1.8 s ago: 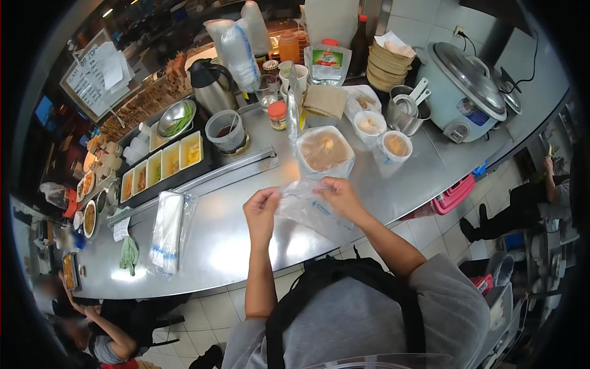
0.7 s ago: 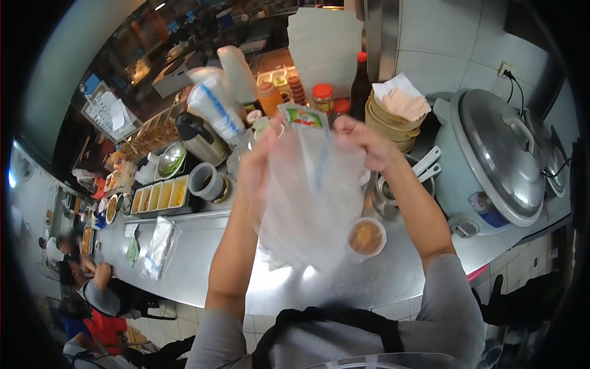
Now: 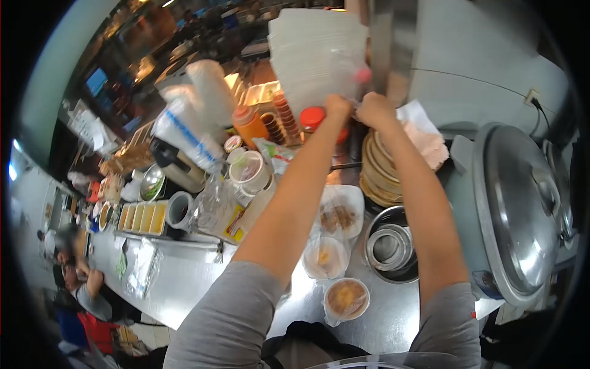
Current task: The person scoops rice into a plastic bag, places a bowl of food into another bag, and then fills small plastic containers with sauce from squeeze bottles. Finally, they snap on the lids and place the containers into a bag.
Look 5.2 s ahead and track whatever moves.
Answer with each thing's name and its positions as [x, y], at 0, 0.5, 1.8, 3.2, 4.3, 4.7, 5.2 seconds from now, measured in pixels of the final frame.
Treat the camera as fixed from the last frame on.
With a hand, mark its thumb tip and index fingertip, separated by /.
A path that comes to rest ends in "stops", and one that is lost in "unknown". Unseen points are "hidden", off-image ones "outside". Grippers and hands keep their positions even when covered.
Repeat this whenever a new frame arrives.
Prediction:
clear plastic bag with blue print: [350, 78] [358, 82] [175, 70] [201, 96] [209, 111] [211, 118] [133, 180]
left hand: [352, 103]/[349, 105] [374, 122]/[357, 102] [107, 151]/[107, 134] [176, 130]/[180, 128] [210, 148]/[206, 149] [204, 156]/[193, 157] [181, 331]/[175, 325]
right hand: [362, 108]/[369, 107] [355, 106]/[370, 96] [156, 77]/[149, 84] [201, 101]/[205, 104] [212, 140]/[213, 138] [216, 143]/[218, 141] [96, 186]/[91, 175]

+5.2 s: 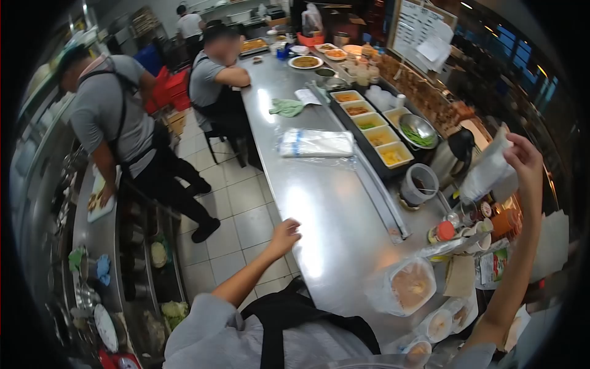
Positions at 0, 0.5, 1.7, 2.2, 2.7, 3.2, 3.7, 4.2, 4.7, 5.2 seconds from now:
left hand: [301, 236]/[300, 225] [194, 231]/[193, 224] [213, 121]/[214, 120] [258, 72]/[261, 72] [300, 49]/[302, 48] [309, 43]/[309, 41] [298, 39]/[295, 35] [291, 62]/[292, 64] stops
right hand: [506, 152]/[506, 135] [294, 189]/[294, 192] [274, 109]/[278, 105] [275, 102]/[278, 103] [281, 92]/[286, 92] stops

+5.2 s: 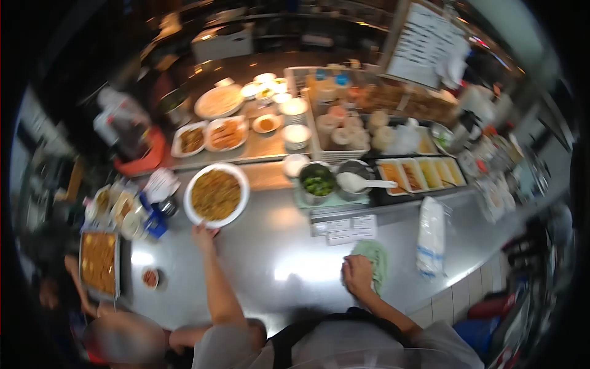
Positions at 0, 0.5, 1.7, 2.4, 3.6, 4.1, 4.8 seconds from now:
pair of red-capped dark sauce bottles: [129, 134] [129, 134] [129, 134] [129, 134] [142, 123] [143, 112] [488, 263]
clear plastic bag with blue print: hidden hidden hidden [118, 109] [123, 111] [118, 91] [429, 211]
clear plastic bag with blue print: hidden hidden hidden [113, 103] [111, 103] [112, 73] [436, 188]
stack of folded white plastic bags: [431, 236] [431, 236] [431, 236] [431, 236] [431, 236] [431, 236] [449, 237]
clear wrapper with blue lettering: [433, 236] [433, 236] [433, 236] [433, 236] [433, 236] [433, 236] [451, 239]
left hand: [202, 221]/[203, 220] [201, 221]/[196, 218] [213, 224]/[218, 226] [159, 148]/[148, 142] [117, 104]/[115, 111] [95, 85]/[95, 74] [460, 211]/[447, 184]
right hand: [347, 265]/[348, 260] [348, 265]/[349, 260] [345, 262]/[345, 259] [288, 259]/[286, 257] [295, 269]/[292, 267] [290, 261]/[288, 258] [454, 242]/[455, 246]

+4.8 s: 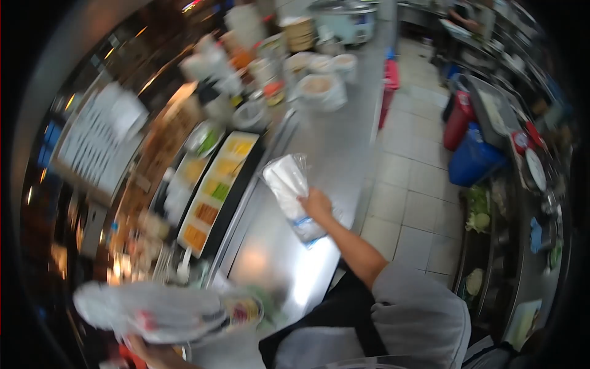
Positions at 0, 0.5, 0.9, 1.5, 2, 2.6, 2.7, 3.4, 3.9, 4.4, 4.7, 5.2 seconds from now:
pair of red-capped dark sauce bottles: [198, 318] [264, 224] [261, 231] [251, 234] [234, 273] stops
clear plastic bag with blue print: [152, 309] [210, 221] [205, 218] [193, 192] [216, 276] [219, 291] [234, 298] [271, 322] [237, 316] [172, 217] [237, 229] [240, 224]
clear plastic bag with blue print: [129, 306] [191, 222] [189, 218] [185, 199] [213, 270] [222, 278] [237, 285] [352, 253] [327, 242] [298, 221] [318, 240] [323, 248]
stack of folded white plastic bags: [293, 196] [330, 164] stops
clear wrapper with blue lettering: [296, 196] [333, 162] stops
left hand: [127, 326]/[122, 307] [200, 234]/[200, 234] [200, 233]/[196, 230] [187, 239]/[196, 229] [150, 280]/[145, 257] [174, 296]/[176, 269] [190, 313]/[190, 286] [227, 343]/[224, 318] [221, 324]/[219, 297] [183, 252]/[183, 243] [242, 262]/[243, 257] [234, 258]/[230, 250]
right hand: [299, 198]/[310, 193] [288, 187]/[287, 197] [240, 201]/[242, 206] [237, 168]/[228, 150] [219, 170]/[194, 157] [249, 206]/[229, 231] [257, 233]/[237, 253] [335, 233]/[310, 240] [285, 198]/[289, 217] [246, 172]/[232, 179] [273, 211]/[273, 220] [288, 224]/[278, 221]

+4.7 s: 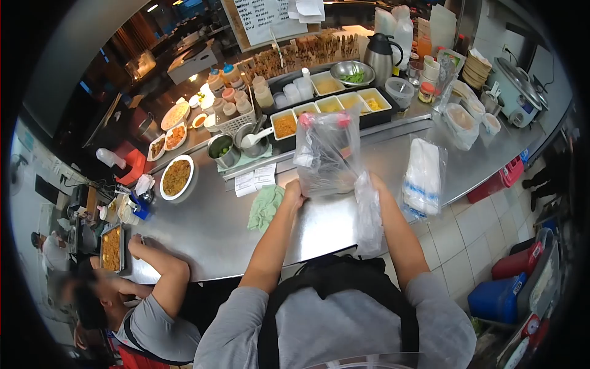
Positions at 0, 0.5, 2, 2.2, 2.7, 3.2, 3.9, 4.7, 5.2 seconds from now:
clear plastic bag with blue print: [368, 214] [364, 223] [349, 203] [337, 205] [371, 209] [325, 146] [326, 149] [318, 121] [324, 150]
left hand: [301, 175]/[305, 172] [299, 166]/[302, 159] [342, 185]/[336, 173] [309, 173]/[314, 175] [312, 194]/[320, 193] [300, 160]/[299, 162] [300, 176]/[305, 175] [310, 193]/[307, 191] [310, 194]/[303, 189]
right hand: [360, 163]/[354, 169] [360, 183]/[355, 174] [373, 165]/[369, 167] [376, 169]/[366, 172] [374, 197]/[361, 201] [353, 154]/[344, 153] [363, 175]/[359, 175] [355, 186]/[353, 190] [351, 192]/[352, 195]

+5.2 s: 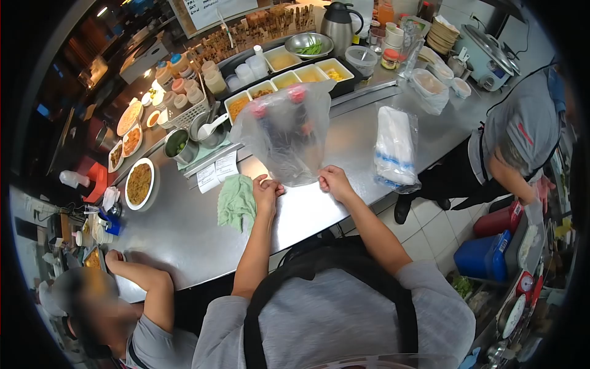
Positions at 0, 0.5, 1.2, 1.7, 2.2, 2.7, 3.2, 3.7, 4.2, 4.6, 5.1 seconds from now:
pair of red-capped dark sauce bottles: [286, 137] [291, 132] [323, 107] [314, 111] stops
clear plastic bag with blue print: [284, 129] [290, 125] [324, 100] [313, 106] stops
clear plastic bag with blue print: [284, 131] [286, 127] [321, 101] [313, 106] stops
stack of folded white plastic bags: [395, 148] [395, 148] [396, 144] [366, 227] [411, 164] [253, 182] [258, 188] [298, 195] [307, 191] [307, 191] [305, 198]
clear wrapper with blue lettering: [398, 149] [398, 149] [400, 147] [351, 209] [290, 211] [237, 249] stops
left hand: [276, 179]/[268, 175] [295, 178]/[274, 156] [317, 156]/[301, 138] [325, 206]/[313, 174] [253, 220]/[248, 212] [239, 212]/[231, 195] [245, 215]/[242, 204] [250, 178]/[271, 172] [258, 197]/[248, 188] [242, 209]/[238, 208] [248, 210]/[244, 209]
right hand: [320, 171]/[321, 174] [314, 166]/[322, 147] [401, 160]/[410, 152] [398, 214]/[392, 202] [448, 167]/[445, 152] [288, 179]/[279, 180] [296, 189]/[289, 178] [312, 226]/[289, 220] [319, 222]/[303, 214] [319, 216]/[307, 207] [271, 213]/[266, 204]

